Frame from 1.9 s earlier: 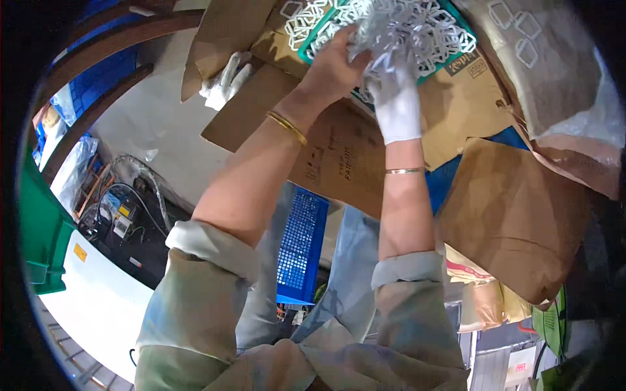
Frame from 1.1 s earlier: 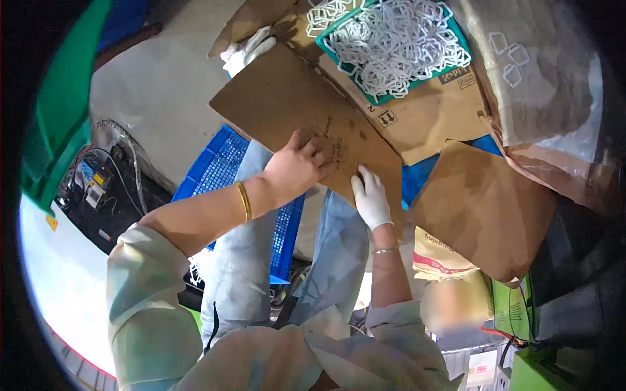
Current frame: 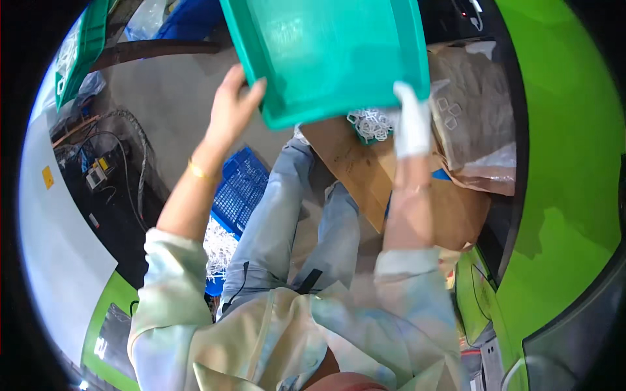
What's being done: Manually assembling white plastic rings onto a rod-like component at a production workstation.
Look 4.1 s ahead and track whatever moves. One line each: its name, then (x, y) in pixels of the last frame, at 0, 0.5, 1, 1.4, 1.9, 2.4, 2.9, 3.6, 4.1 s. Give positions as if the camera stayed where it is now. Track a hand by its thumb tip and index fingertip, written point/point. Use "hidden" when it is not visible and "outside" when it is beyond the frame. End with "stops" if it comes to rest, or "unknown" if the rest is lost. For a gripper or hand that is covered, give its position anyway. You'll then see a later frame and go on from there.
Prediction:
empty green plastic tray: (328, 51) (393, 181) (406, 160) (407, 154) stops
round wooden stool: hidden outside outside outside outside outside outside outside (221, 75)
left hand: (265, 88)/(263, 75) (305, 211)/(307, 193) (279, 212)/(281, 195) (279, 210)/(281, 195) (273, 213)/(268, 191) (244, 225)/(238, 199) (160, 177)/(158, 155) (73, 78)/(67, 68) (78, 71)/(71, 62)
right hand: (395, 87)/(393, 76) (393, 226)/(387, 224) (396, 194)/(390, 190) (392, 177)/(384, 178) (351, 256)/(350, 253) (328, 179)/(326, 188) (315, 32)/(301, 41) (280, 41)/(279, 36) (221, 121)/(219, 109)

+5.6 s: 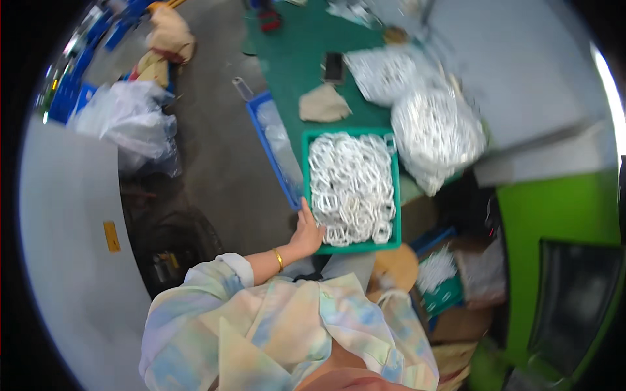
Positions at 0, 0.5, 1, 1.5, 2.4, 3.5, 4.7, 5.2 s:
round wooden stool: (394, 269) hidden hidden hidden (387, 253) stops
green tray full of white rings: (351, 190) (355, 185) (355, 185) (355, 185) (348, 185) (352, 176) stops
wooden stick with cream wrapping: hidden hidden hidden hidden hidden (467, 91) (487, 91) (492, 122)
left hand: (324, 228)/(300, 200) (326, 259)/(323, 257) (338, 255)/(335, 256) (333, 258)/(331, 256) (300, 205)/(286, 198) (316, 212)/(302, 200) stops
right hand: (387, 262)/(403, 254) (401, 221)/(403, 202) (417, 220)/(421, 217) (415, 210)/(419, 206) (423, 236)/(426, 236) (479, 120)/(476, 115) (490, 123)/(484, 116) (489, 160)/(482, 155)

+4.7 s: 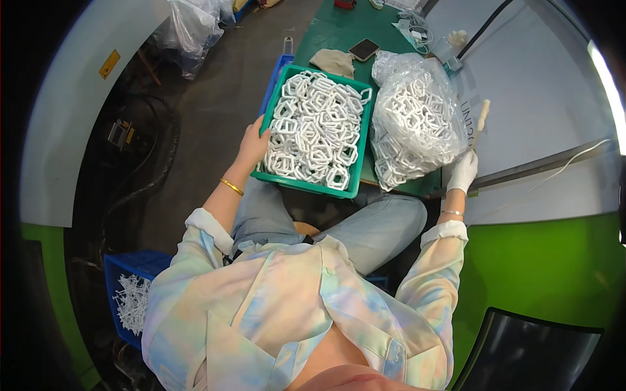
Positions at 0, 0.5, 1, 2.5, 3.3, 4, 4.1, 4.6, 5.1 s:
wooden stick with cream wrapping: (480, 125) (472, 131) (439, 106) (409, 162) (360, 152) (367, 123) (373, 115) (341, 146) (370, 109)
handful of white plastic rings: hidden hidden hidden hidden (311, 109) (344, 136) (349, 139) (336, 123) (342, 135)
left hand: (270, 131)/(264, 116) (268, 127)/(263, 115) (391, 137)/(408, 117) (327, 136)/(334, 121) (313, 113)/(313, 103) (340, 123)/(343, 125) (348, 136)/(351, 133) (345, 122)/(350, 124) (347, 128)/(354, 132)
right hand: (471, 154)/(469, 151) (457, 166)/(451, 161) (445, 148)/(445, 151) (397, 195)/(390, 192) (366, 190)/(360, 186) (353, 155)/(358, 151) (351, 148)/(356, 147) (359, 175)/(355, 174) (363, 145)/(366, 144)

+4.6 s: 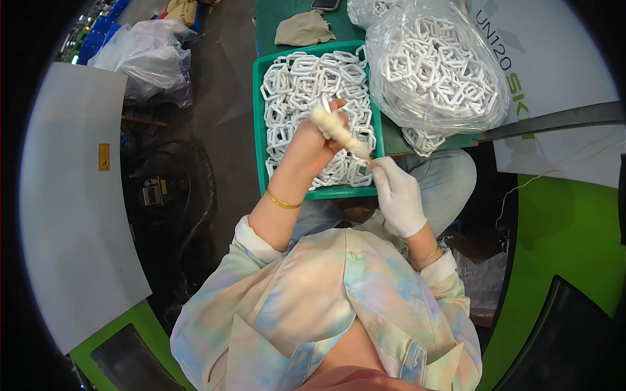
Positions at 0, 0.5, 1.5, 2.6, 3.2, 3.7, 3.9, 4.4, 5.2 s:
wooden stick with cream wrapping: (345, 138) (356, 80) (339, 117) (471, 113) (486, 121) (458, 124) (450, 125) (359, 116) (344, 134)
handful of white plastic rings: (328, 112) (338, 129) (327, 128) (433, 29) hidden hidden hidden hidden hidden
handful of white plastic rings: hidden hidden hidden hidden hidden (347, 98) (340, 97) (338, 106) (341, 111)
left hand: (336, 108)/(345, 105) (341, 117)/(352, 116) (326, 117)/(341, 109) (430, 32)/(428, 6) (393, 116)/(404, 100) (341, 113)/(349, 96) (331, 104)/(337, 91) (335, 108)/(341, 97) (345, 111)/(356, 106)
right hand: (378, 165)/(376, 162) (368, 132)/(372, 126) (376, 151)/(377, 144) (461, 163)/(449, 158) (468, 159)/(460, 154) (445, 165)/(437, 161) (439, 167)/(431, 163) (383, 160)/(379, 152) (380, 172)/(380, 165)

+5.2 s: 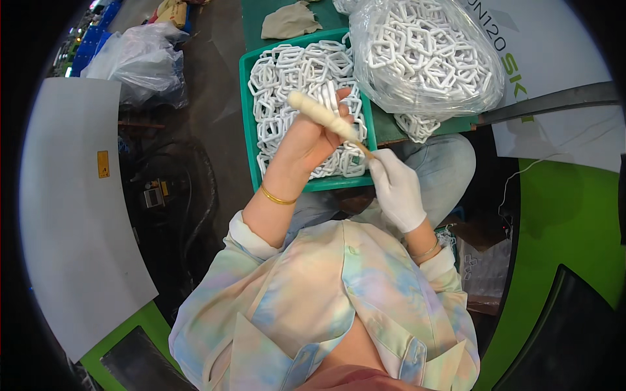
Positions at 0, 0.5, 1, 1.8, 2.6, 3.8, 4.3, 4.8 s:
wooden stick with cream wrapping: (333, 124) (399, 57) (394, 67) (363, 99) (438, 87) (369, 94) (349, 95) (352, 102)
handful of white plastic rings: (329, 101) (351, 122) (344, 115) (323, 108) (380, 38) hidden hidden hidden
left hand: (333, 100)/(344, 95) (351, 111)/(369, 109) (342, 111)/(356, 99) (324, 97)/(342, 80) (365, 32)/(376, 22) (366, 88)/(366, 75) (330, 67)/(323, 47) (330, 74)/(324, 59)
right hand: (371, 161)/(372, 154) (383, 126)/(389, 122) (391, 132)/(393, 129) (395, 158)/(390, 158) (427, 152)/(418, 145) (385, 145)/(375, 152) (389, 154)/(383, 147) (388, 158)/(384, 157)

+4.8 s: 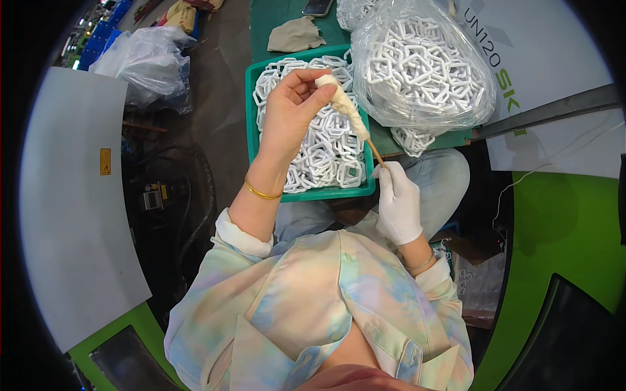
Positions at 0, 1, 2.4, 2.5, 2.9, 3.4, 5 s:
wooden stick with cream wrapping: (352, 115) (342, 129) (331, 125) (333, 121) (355, 117) (391, 121) (350, 126)
left hand: (332, 88)/(328, 74) (329, 101)/(330, 87) (319, 101)/(320, 86) (319, 100)/(317, 85) (322, 109)/(316, 85) (322, 120)/(318, 106) (310, 121)/(315, 104)
right hand: (384, 170)/(380, 169) (365, 180)/(366, 198) (352, 176)/(353, 193) (355, 168)/(354, 182) (378, 154)/(376, 156) (397, 160)/(391, 164) (365, 161)/(361, 157)

